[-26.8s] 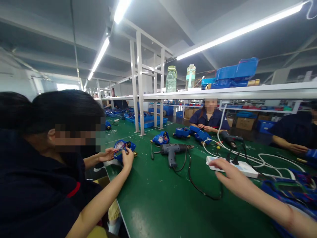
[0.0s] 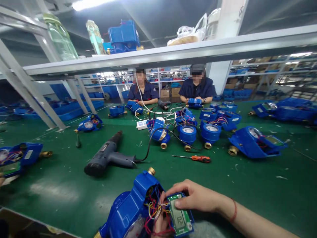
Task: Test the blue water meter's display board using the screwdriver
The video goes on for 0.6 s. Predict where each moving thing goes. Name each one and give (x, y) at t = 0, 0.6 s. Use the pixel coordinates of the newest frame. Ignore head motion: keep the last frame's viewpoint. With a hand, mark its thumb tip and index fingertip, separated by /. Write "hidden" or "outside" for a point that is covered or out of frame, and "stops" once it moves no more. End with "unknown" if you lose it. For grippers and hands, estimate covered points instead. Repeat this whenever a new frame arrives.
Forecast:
blue water meter with wired display board: (141, 208) (140, 216)
left hand: (166, 200)/(169, 189) outside/(164, 193)
right hand: (173, 209)/(163, 202) (195, 164)/(194, 163)

